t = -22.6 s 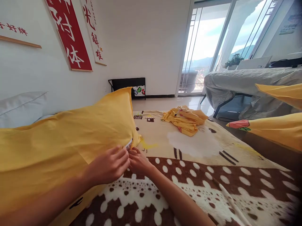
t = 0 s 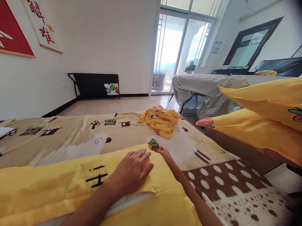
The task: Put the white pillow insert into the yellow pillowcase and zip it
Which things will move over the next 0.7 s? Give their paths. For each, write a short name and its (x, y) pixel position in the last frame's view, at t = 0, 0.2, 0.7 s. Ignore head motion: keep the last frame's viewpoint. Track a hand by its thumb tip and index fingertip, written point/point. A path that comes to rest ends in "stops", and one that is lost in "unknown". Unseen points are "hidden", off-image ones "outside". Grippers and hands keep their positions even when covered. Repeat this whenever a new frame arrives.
left hand: (154, 167)/(154, 158) (164, 204)/(164, 168) (142, 209)/(147, 165)
right hand: (152, 150)/(153, 150) (154, 147)/(157, 150) (148, 170)/(145, 154)

